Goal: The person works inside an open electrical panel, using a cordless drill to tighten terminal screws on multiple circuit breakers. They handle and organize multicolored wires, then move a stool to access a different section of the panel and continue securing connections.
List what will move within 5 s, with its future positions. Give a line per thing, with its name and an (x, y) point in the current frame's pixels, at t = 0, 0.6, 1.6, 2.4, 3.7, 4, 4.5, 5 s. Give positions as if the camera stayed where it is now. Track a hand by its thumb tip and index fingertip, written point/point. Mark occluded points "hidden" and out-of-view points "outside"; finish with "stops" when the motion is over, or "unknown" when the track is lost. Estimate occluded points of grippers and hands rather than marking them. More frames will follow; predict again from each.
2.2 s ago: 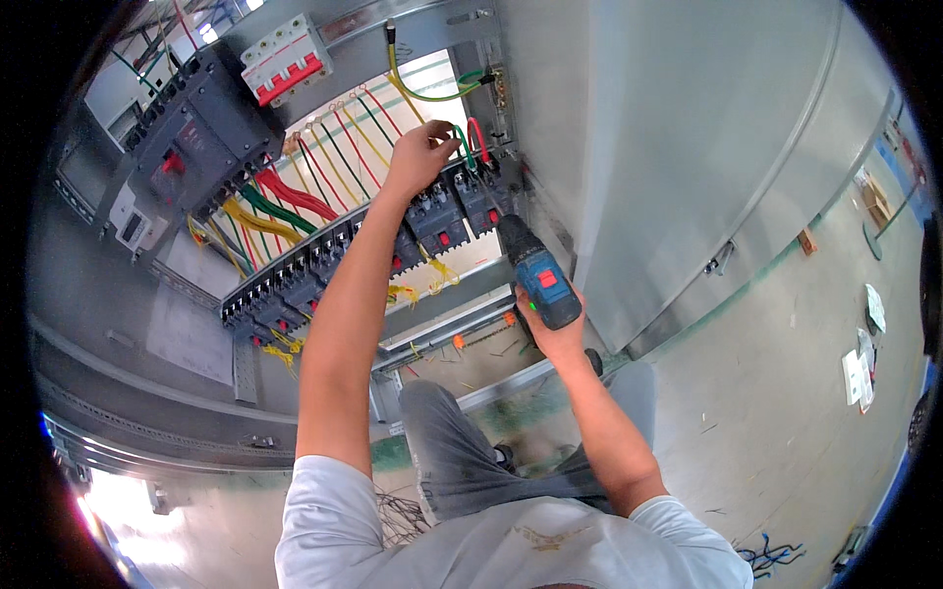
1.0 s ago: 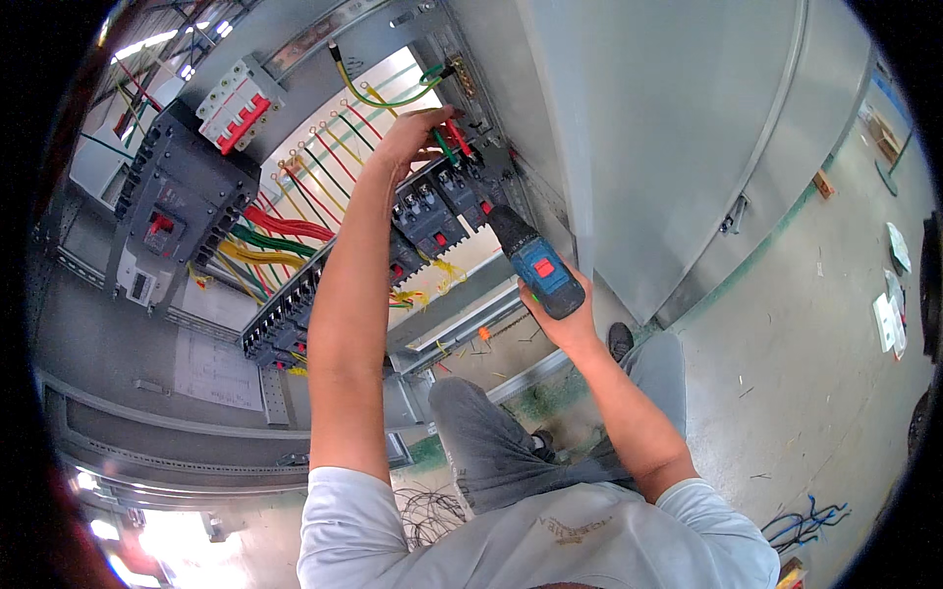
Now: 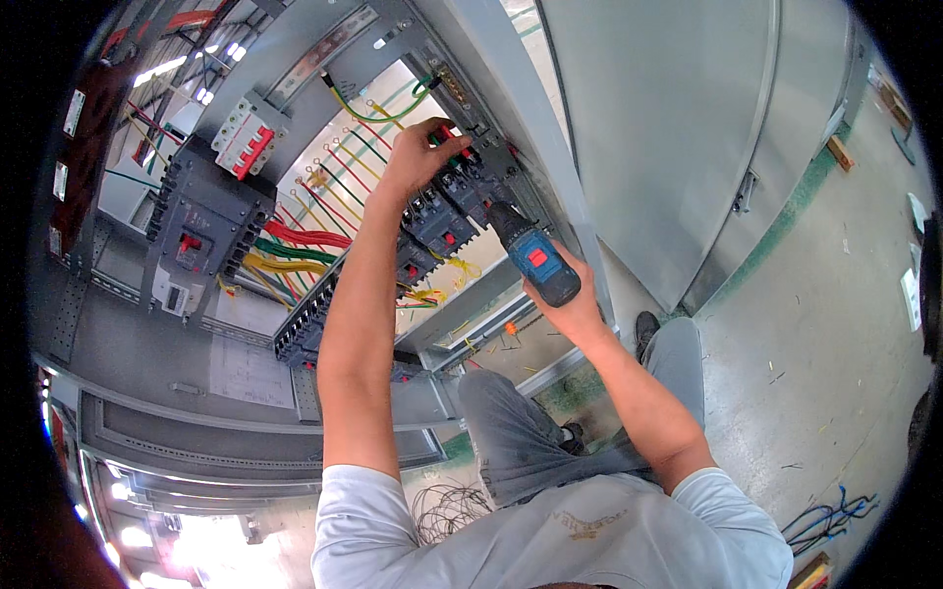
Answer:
green wire with ring lug: hidden (432, 137) (441, 147) (450, 146) (438, 142) stops
yellow wire with ring lug: (390, 118) (390, 118) (390, 118) (390, 118) (395, 158) (412, 164) (419, 144) (430, 146)
left hand: (466, 143)/(448, 129) (455, 141)/(439, 119) (433, 137)/(438, 132) (439, 127)/(438, 126) (385, 138)/(411, 163) (403, 147)/(414, 160) (436, 145)/(434, 152) (448, 157)/(436, 161)
right hand: (528, 279)/(535, 250) (522, 282)/(532, 244) (524, 280)/(533, 253) (533, 281)/(540, 257) (499, 285)/(523, 238) (506, 284)/(518, 264) (509, 288)/(518, 283) (515, 292)/(524, 282)

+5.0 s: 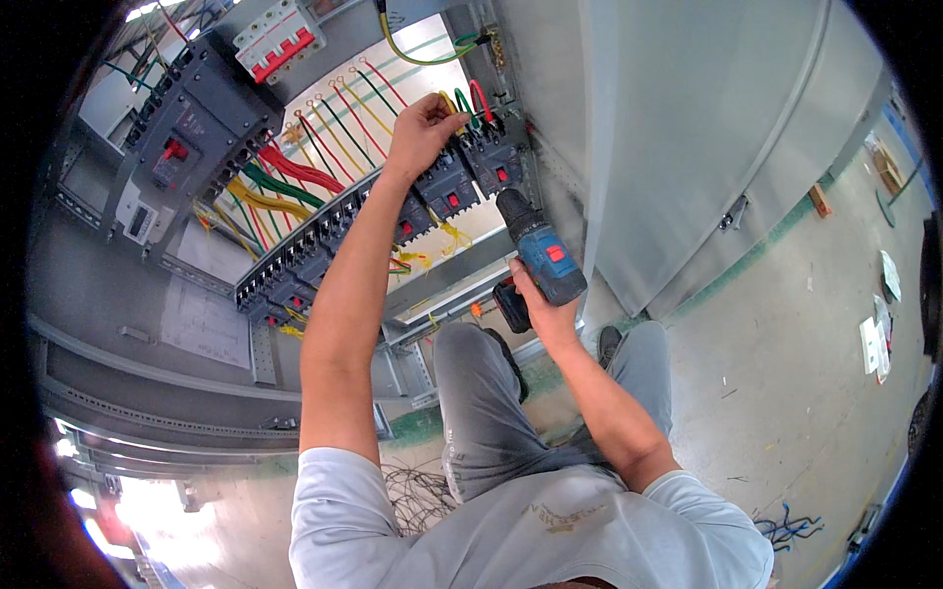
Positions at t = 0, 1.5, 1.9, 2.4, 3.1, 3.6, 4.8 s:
blue and black cordless drill: (542, 252) (529, 249) (529, 249) (524, 246) (530, 246) (530, 240) (546, 250)
red wire with ring lug: (387, 84) (387, 84) (387, 84) (387, 84) (387, 84) (387, 84) (403, 95)
left hand: (466, 118)/(452, 120) (470, 121)/(458, 128) (465, 123)/(459, 126) (464, 123)/(455, 126) (465, 128)/(455, 130) (431, 112)/(433, 97) (389, 69)/(401, 74)
right hand: (516, 265)/(525, 257) (510, 277)/(526, 244) (509, 275)/(525, 240) (511, 261)/(524, 234) (514, 263)/(527, 233) (511, 260)/(522, 235) (529, 270)/(541, 245)

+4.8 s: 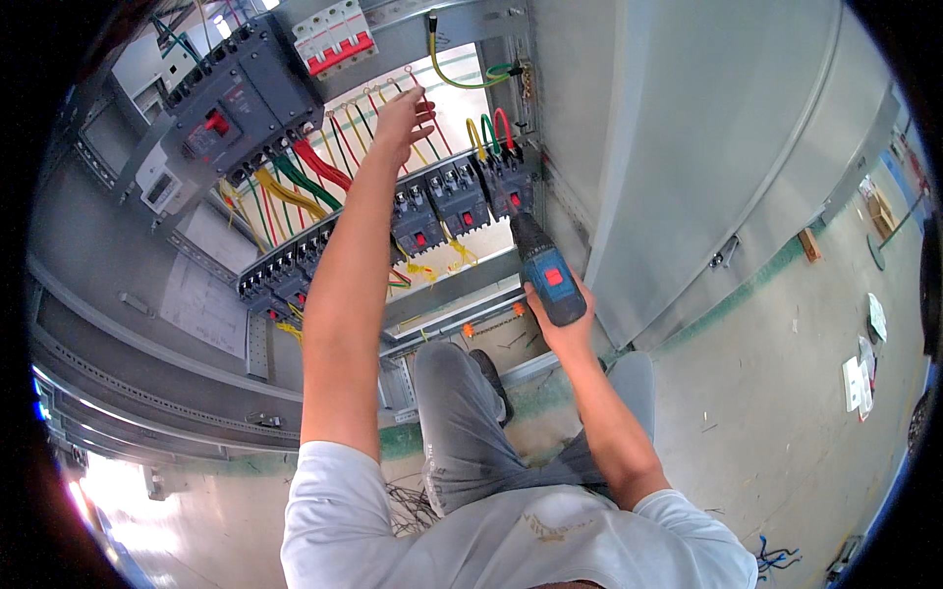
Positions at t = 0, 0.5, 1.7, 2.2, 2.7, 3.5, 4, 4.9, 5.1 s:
blue and black cordless drill: (548, 272) (548, 292) (535, 292) (527, 273) (526, 274) (522, 283) (526, 282) (525, 283) (518, 279)
red wire with ring lug: (429, 112) (425, 106) (444, 133) (438, 129) (446, 132) stops
left hand: (417, 85)/(425, 92) (418, 87)/(443, 136) (464, 149)/(449, 146) (453, 144)/(449, 147) (463, 157)/(459, 159) (466, 160)/(455, 163) (466, 155)/(460, 149) (464, 158)/(449, 125) (466, 159)/(451, 126)
right hand: (530, 291)/(544, 268) (524, 311)/(535, 296) (508, 306)/(520, 284) (496, 292)/(519, 256) (496, 292)/(521, 256) (496, 296)/(527, 253) stops

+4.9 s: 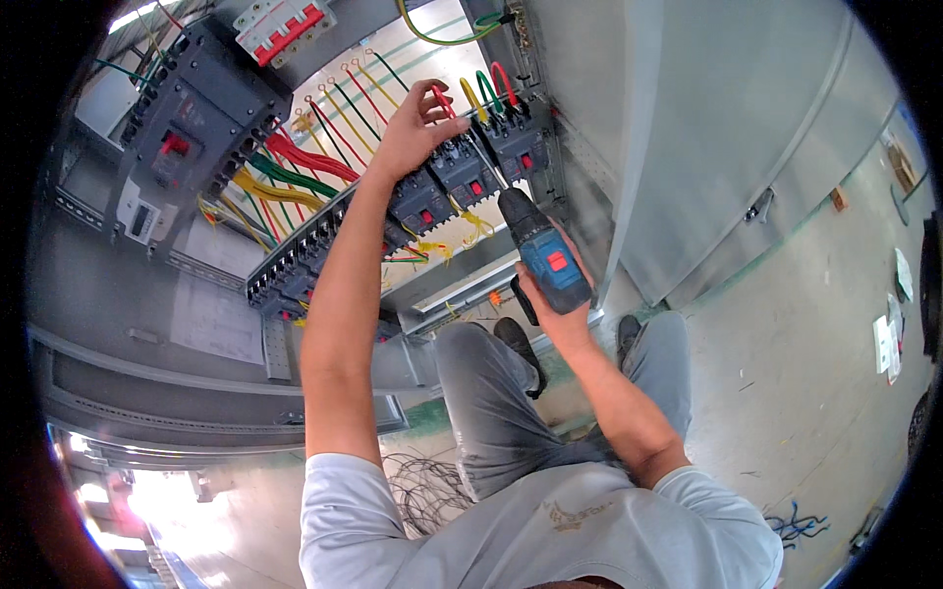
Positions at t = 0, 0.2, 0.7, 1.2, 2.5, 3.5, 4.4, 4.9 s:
left hand: (466, 122)/(446, 89) (468, 123)/(448, 89) (469, 128)/(450, 94) (463, 121)/(446, 92) (470, 127)/(448, 97) (445, 98)/(453, 90) (469, 111)/(455, 102) (470, 109)/(460, 106)
right hand: (520, 270)/(550, 220) (517, 269)/(546, 215) (519, 272)/(545, 221) (524, 273)/(550, 223) (526, 272)/(552, 221) (526, 274)/(537, 246) (519, 274)/(529, 244) (518, 271)/(529, 246)

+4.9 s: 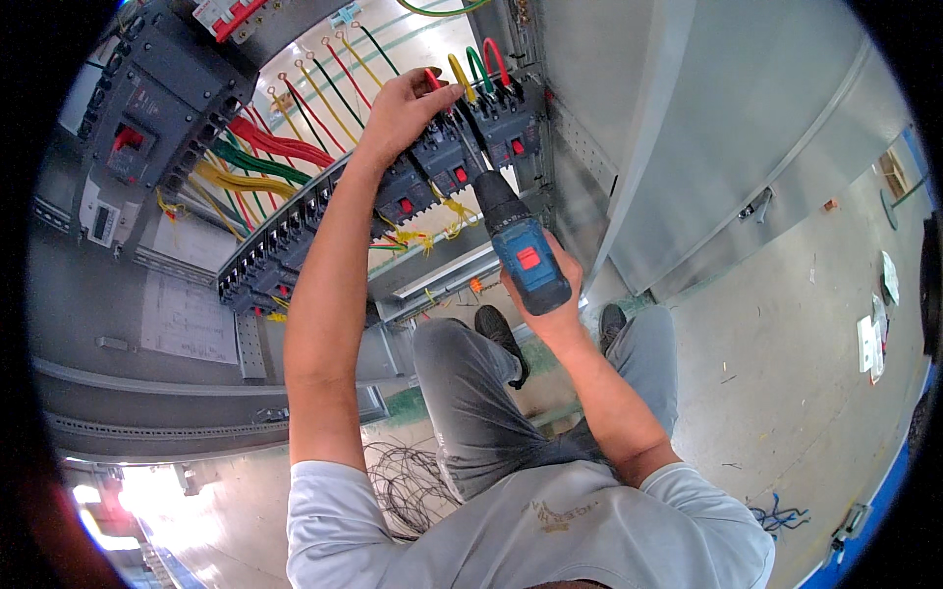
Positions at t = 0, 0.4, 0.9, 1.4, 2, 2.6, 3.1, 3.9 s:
blue and black cordless drill: (526, 250) (520, 251) (529, 243) (612, 323) (627, 331) (633, 339) (620, 365) (601, 365)
left hand: (457, 89)/(446, 85) (457, 87)/(445, 80) (435, 86)/(432, 73) (438, 71)/(429, 73) (440, 81)/(434, 74) (452, 87)/(440, 76) (498, 86)/(466, 55) (496, 75)/(479, 54)
right hand: (505, 266)/(519, 240) (505, 263)/(521, 222) (511, 267)/(531, 223) (595, 344)/(605, 314) (607, 349)/(613, 337) (613, 352)/(615, 345) (598, 384)/(602, 376) (581, 387)/(583, 379)

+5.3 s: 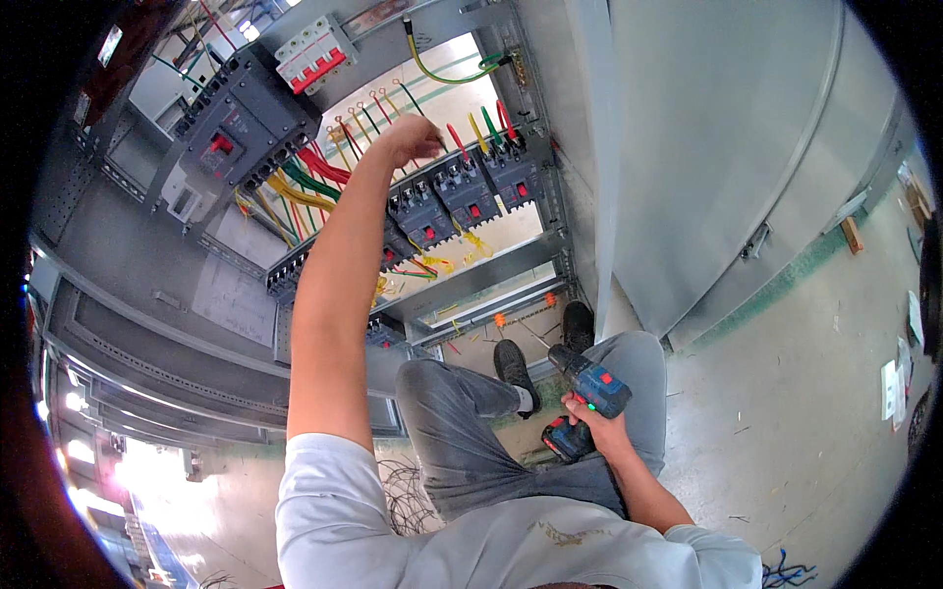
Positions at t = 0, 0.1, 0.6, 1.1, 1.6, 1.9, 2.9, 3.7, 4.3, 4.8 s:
blue and black cordless drill: (591, 386) (589, 386) (581, 385) (569, 388) (573, 387) (571, 388) (575, 386) (577, 386) (578, 385) (545, 293)
green wire with ring lug: (413, 102) (413, 102) (415, 111) (421, 113) (418, 109) (424, 106) (416, 106) (441, 133) (439, 137) (429, 125)
left hand: (436, 127)/(438, 129) (443, 133)/(445, 135) (423, 122)/(439, 117) (404, 86)/(430, 120) (404, 90)/(428, 106) (412, 92)/(437, 105) (408, 92)/(441, 108) (442, 123)/(456, 138) (442, 127)/(445, 140) (435, 129)/(452, 137)
right hand: (572, 405)/(572, 398) (571, 405)/(571, 397) (563, 404)/(566, 395) (552, 408)/(553, 399) (553, 406)/(556, 398) (553, 405)/(555, 399) (556, 404)/(560, 398) (559, 402)/(561, 395) (559, 403)/(562, 394) (519, 316)/(530, 296)

